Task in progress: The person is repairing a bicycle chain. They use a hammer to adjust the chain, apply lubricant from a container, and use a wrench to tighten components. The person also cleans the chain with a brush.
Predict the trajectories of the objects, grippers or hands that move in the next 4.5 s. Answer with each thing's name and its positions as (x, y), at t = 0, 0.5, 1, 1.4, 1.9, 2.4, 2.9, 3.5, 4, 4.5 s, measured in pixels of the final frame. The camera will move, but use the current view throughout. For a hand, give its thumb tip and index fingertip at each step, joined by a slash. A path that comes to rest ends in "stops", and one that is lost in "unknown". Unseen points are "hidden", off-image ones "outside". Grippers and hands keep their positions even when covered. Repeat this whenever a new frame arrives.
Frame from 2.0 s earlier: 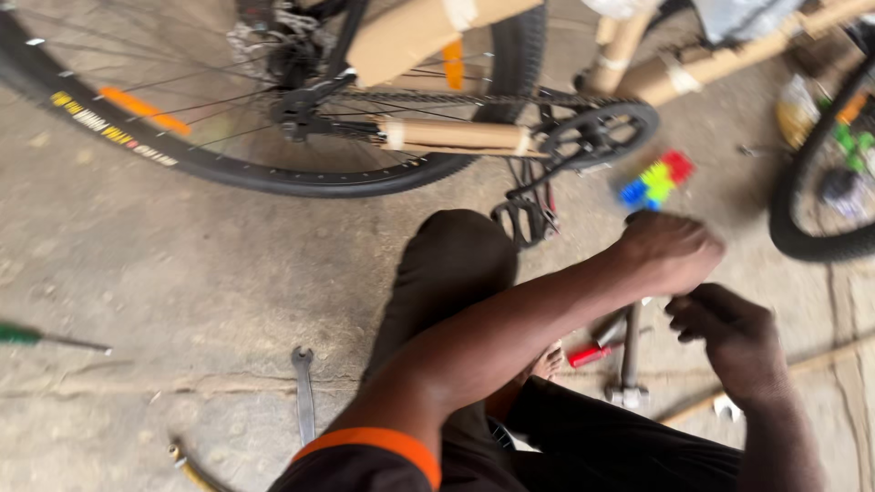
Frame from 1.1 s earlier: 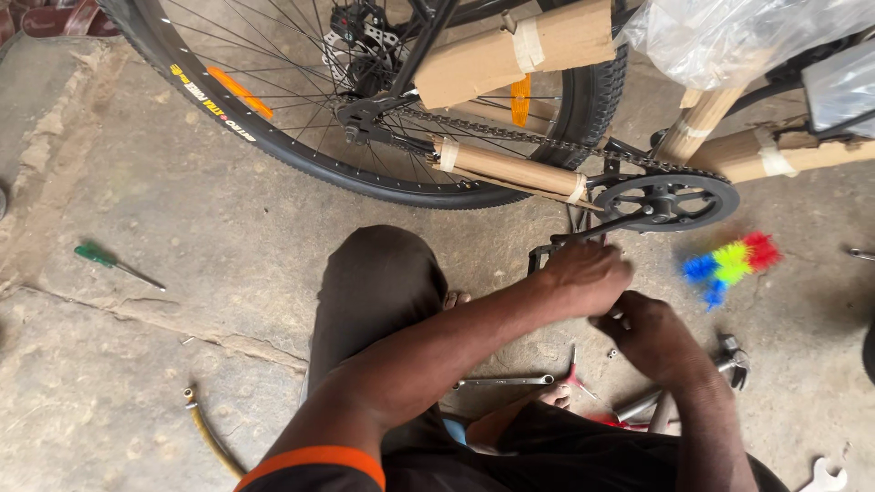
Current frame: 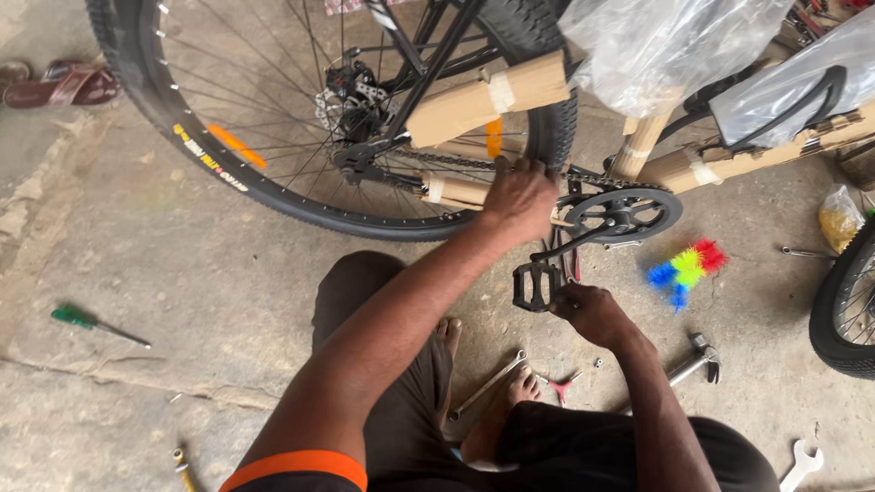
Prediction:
black pedal and crank: (537, 287) (532, 285) (760, 259) (555, 247) (745, 285) (745, 270) (554, 250) (532, 274) (528, 273) (529, 267)
bicycle chain: (472, 163) (472, 163) (559, 142) (582, 153) (556, 158) (513, 156) (534, 155) (527, 158) (521, 163) (536, 162)
left hand: (527, 209)/(537, 178) (503, 200)/(528, 169) (499, 208)/(507, 202) (494, 192)/(489, 187) (515, 219)/(513, 195) (509, 235)/(499, 216) (480, 225)/(482, 221) (531, 231)/(526, 212) (520, 220)/(532, 187) (520, 203)/(521, 180)
right hand: (552, 307)/(558, 300) (527, 291)/(537, 304) (748, 285)/(766, 279) (540, 291)/(545, 274) (722, 296)/(734, 290) (771, 278)/(786, 266) (551, 257)/(549, 243) (533, 265)/(530, 264) (530, 263)/(530, 264) (527, 259)/(530, 254)

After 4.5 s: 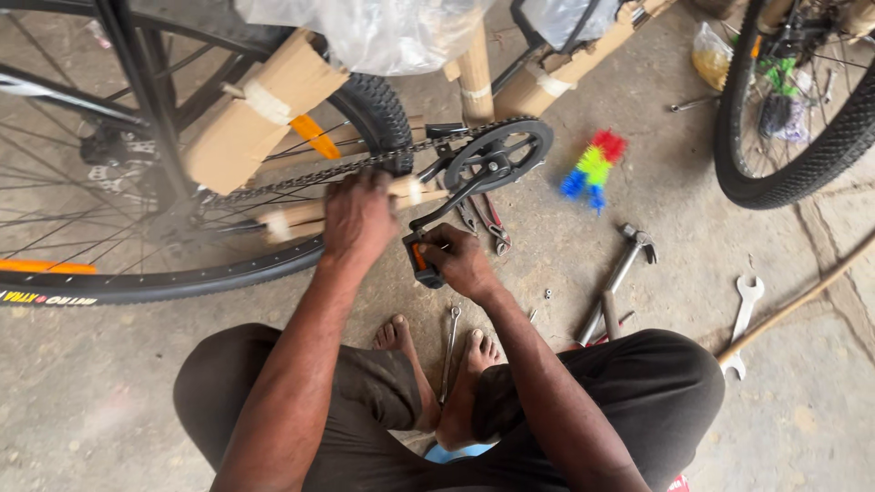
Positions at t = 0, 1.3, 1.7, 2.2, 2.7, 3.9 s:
black pedal and crank: (425, 258) (553, 221) (610, 187) (630, 178) (630, 143) (416, 257)
left hand: (391, 199)/(381, 177) (398, 238)/(377, 204) (397, 238)/(376, 202) (390, 237)/(365, 211) (378, 233)/(351, 213) (366, 219)/(368, 197)
right hand: (424, 249)/(427, 242) (541, 214)/(547, 218) (599, 188)/(624, 187) (666, 196)/(665, 174) (628, 175)/(686, 144) (413, 280)/(409, 241)

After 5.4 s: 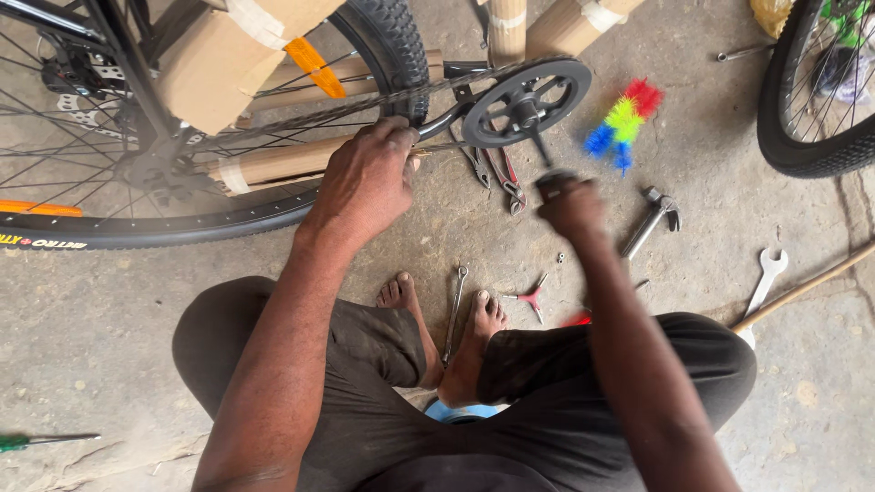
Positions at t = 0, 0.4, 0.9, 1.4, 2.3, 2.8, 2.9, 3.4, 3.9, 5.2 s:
black pedal and crank: (559, 186) (642, 163) (641, 163) (715, 103) (447, 176) (472, 218) (488, 216) (598, 173) (620, 177) (542, 128)
bicycle chain: (369, 104) (382, 101) (390, 97) (391, 95) (386, 100) (387, 97) (389, 97) (391, 96) (385, 101) (380, 97)
left hand: (404, 167)/(407, 141) (408, 163)/(406, 125) (414, 165)/(413, 123) (416, 167)/(411, 125) (373, 172)/(385, 140) (384, 165)/(390, 138) (386, 163)/(390, 134) (388, 163)/(390, 132) (387, 166)/(385, 135) (368, 159)/(372, 115)
right hand: (536, 215)/(545, 187) (644, 167)/(670, 152) (671, 166)/(639, 174) (745, 130)/(778, 98) (456, 240)/(459, 227) (458, 259)/(455, 251) (473, 251)/(472, 248) (567, 177)/(582, 156) (653, 164)/(638, 165) (531, 205)/(544, 181)

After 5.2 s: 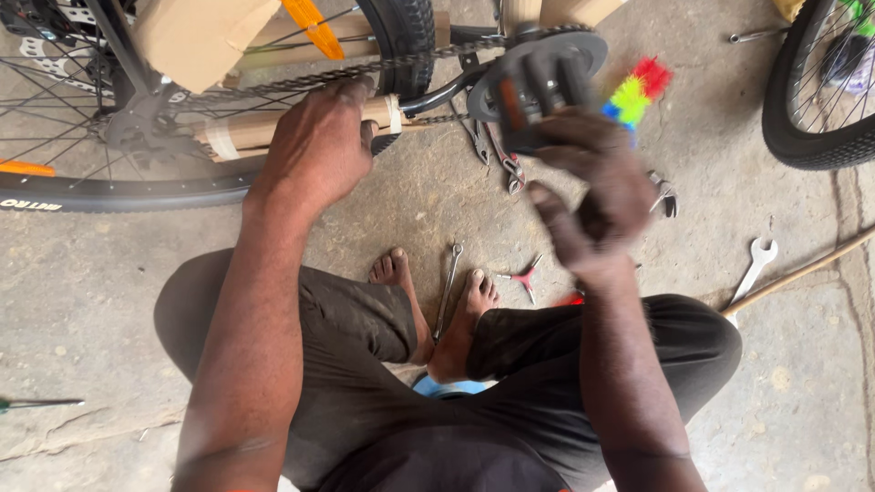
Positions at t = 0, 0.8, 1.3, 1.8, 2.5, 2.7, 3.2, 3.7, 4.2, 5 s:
black pedal and crank: (544, 96) (448, 189) (488, 191) (582, 168) (646, 138) (673, 118) (586, 87) (535, 51) stops
slim silver ring wrench: (447, 290) (447, 290) (447, 290) (447, 290) (447, 290) (447, 290) (447, 290) (453, 279) (394, 258) (245, 203)
bicycle chain: (369, 67) (376, 70) (383, 73) (388, 68) (383, 67) (386, 66) (342, 68) stops
left hand: (356, 135)/(361, 87) (341, 123)/(330, 86) (361, 130)/(352, 74) (362, 132)/(350, 79) (365, 138)/(351, 74) (366, 135)/(347, 76) (376, 164)/(389, 134) (378, 147)/(379, 110) (317, 148)/(304, 107) (134, 121)/(126, 99)
right hand: (527, 186)/(541, 161) (421, 250)/(417, 236) (447, 231)/(444, 221) (520, 180)/(540, 164) (603, 145)/(606, 133) (638, 135)/(651, 111) (629, 140)/(639, 108) (446, 266)/(461, 258) (315, 184)/(313, 182) (215, 212)/(201, 193)

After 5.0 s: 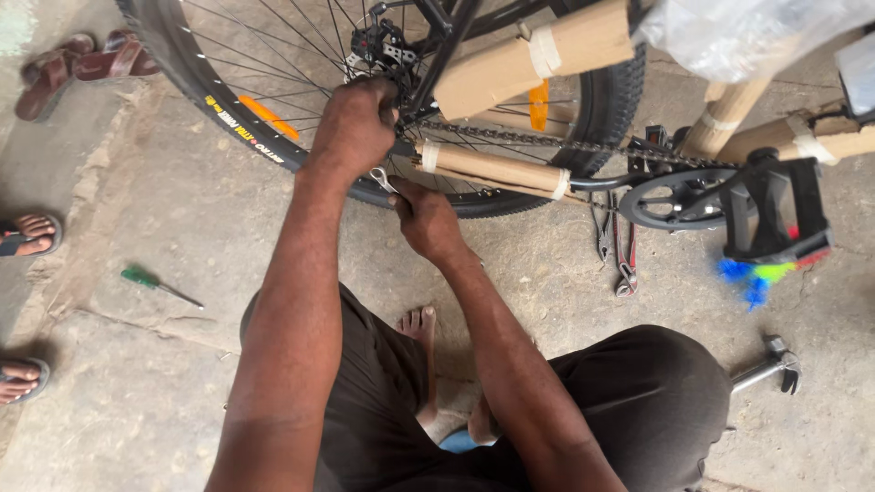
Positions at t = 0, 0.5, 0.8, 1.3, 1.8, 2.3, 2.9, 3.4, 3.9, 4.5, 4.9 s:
slim silver ring wrench: (402, 200) (423, 209) (435, 218) (486, 338) (454, 246) (429, 199) (440, 207) (445, 206) (442, 202) hidden hidden
left hand: (393, 112)/(396, 95) (483, 127)/(463, 103) (444, 127)/(444, 102) (429, 109)/(428, 93) (497, 119)/(472, 88) (527, 115)/(495, 76) (520, 116)/(490, 96) (516, 114)/(484, 89) (513, 115)/(485, 87) (308, 37)/(299, 8) (428, 103)/(423, 91)
right hand: (393, 200)/(392, 181) (414, 194)/(412, 193) (433, 220)/(432, 228) (479, 308)/(476, 320) (450, 255)/(456, 247) (424, 225)/(432, 215) (453, 232)/(460, 239) (454, 232)/(452, 226) (463, 237)/(464, 227) (364, 110)/(358, 46) (403, 223)/(402, 197)

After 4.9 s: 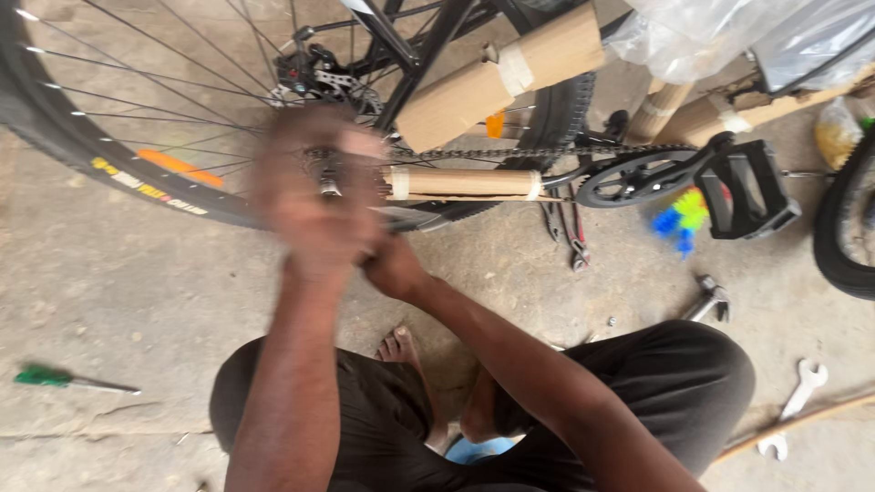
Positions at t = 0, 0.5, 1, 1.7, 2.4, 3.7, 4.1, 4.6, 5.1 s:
black pedal and crank: (746, 189) (746, 189) (746, 189) (645, 207) (566, 222) (637, 278) stops
bicycle chain: (526, 152) (526, 152) (556, 159) (519, 156) (502, 144) (669, 167) (731, 160) (724, 163) (660, 214)
left hand: (355, 143)/(346, 131) (507, 186)/(502, 152) (531, 185)/(533, 159) (855, 274)/(874, 208) (611, 256)/(605, 252) (615, 182)/(614, 161) (692, 157)/(696, 144) (657, 180)/(672, 147) (618, 214)/(615, 208)
right hand: (350, 250)/(343, 223) (486, 268)/(484, 263) (575, 228)/(568, 227) (541, 209)/(523, 194) (567, 199)/(561, 183) (717, 154)/(725, 140) (680, 180)/(680, 164) (748, 149)/(751, 138) (743, 192)/(727, 192)

